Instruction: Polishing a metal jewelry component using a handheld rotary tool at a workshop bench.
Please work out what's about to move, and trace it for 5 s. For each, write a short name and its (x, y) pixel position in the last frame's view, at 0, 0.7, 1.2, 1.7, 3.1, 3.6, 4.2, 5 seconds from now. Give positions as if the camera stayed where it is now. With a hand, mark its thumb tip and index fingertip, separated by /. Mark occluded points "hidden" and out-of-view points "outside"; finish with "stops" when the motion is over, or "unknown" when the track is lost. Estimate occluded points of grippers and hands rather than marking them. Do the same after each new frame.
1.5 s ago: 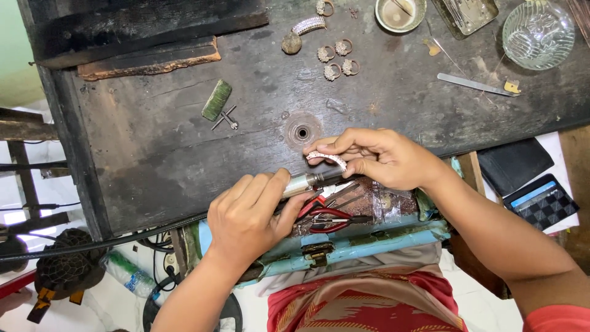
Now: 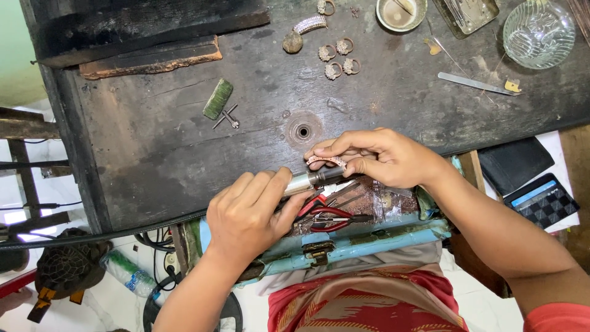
silver rotary tool handpiece: (295, 184) (295, 184) (277, 172) (273, 161) (292, 174) (294, 176) (293, 174) (293, 159)
curved studded rose-gold jewelry piece: (327, 159) (327, 158) (332, 149) (348, 133) (346, 132) (342, 136) (341, 136) (333, 161)
left hand: (306, 190)/(286, 175) (307, 190)/(287, 176) (290, 176)/(270, 163) (283, 166)/(264, 150) (300, 185)/(293, 167) (305, 188)/(294, 171) (304, 185)/(293, 169) (296, 179)/(308, 175)
right hand: (345, 166)/(325, 156) (345, 166)/(325, 156) (339, 166)/(320, 136) (332, 156)/(344, 107) (335, 157)/(337, 102) (338, 155)/(335, 112) (334, 156)/(335, 118) (326, 171)/(340, 137)

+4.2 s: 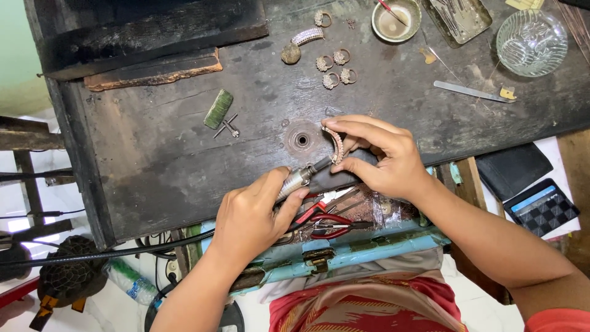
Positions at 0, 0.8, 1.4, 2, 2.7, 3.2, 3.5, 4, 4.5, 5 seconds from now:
silver rotary tool handpiece: (291, 183) (290, 168) (288, 173) (282, 168) (276, 163) (278, 173) (285, 178) (292, 179) stops
curved studded rose-gold jewelry piece: (337, 145) (330, 170) (328, 172) (319, 188) (319, 189) (348, 161) (356, 154) (341, 158) (334, 158) (331, 156)
left hand: (302, 194)/(291, 178) (294, 188)/(305, 184) (300, 191)/(308, 186) (295, 187)/(299, 182) (287, 186)/(292, 184) (283, 183)/(275, 151) (294, 190)/(288, 169) (298, 191)/(293, 166) (302, 188)/(293, 166) (303, 185)/(292, 166)
right hand: (331, 165)/(331, 128) (323, 180)/(336, 147) (316, 179)/(332, 151) (320, 191)/(324, 191) (313, 189)/(326, 185) (343, 166)/(360, 151) (349, 158)/(372, 145) (332, 159)/(355, 164) (327, 154)/(344, 169) (329, 154)/(345, 170)

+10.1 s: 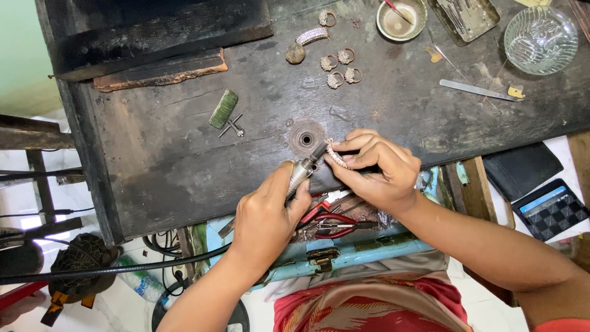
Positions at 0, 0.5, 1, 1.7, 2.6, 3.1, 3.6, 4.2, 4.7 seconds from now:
curved studded rose-gold jewelry piece: (336, 156) (334, 156) (335, 156) (345, 147) (343, 148) (340, 151) (343, 147) (342, 148) (338, 149)
right hand: (328, 157)/(346, 168) (327, 157)/(345, 168) (328, 155)/(344, 169) (342, 150)/(360, 139) (336, 153)/(357, 142) (335, 154)/(356, 144) (338, 151)/(360, 142) (335, 153)/(357, 144) (329, 154)/(353, 152)

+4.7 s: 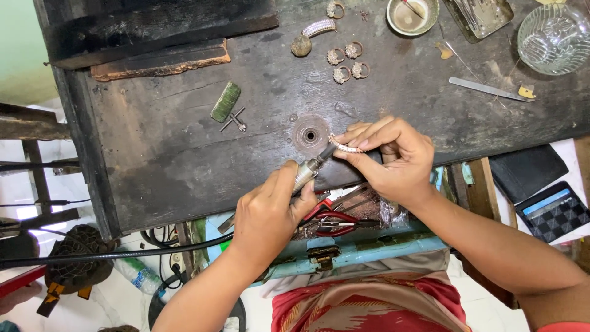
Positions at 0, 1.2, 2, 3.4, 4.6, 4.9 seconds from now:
right hand: (334, 152)/(360, 151) (334, 152)/(358, 158) stops

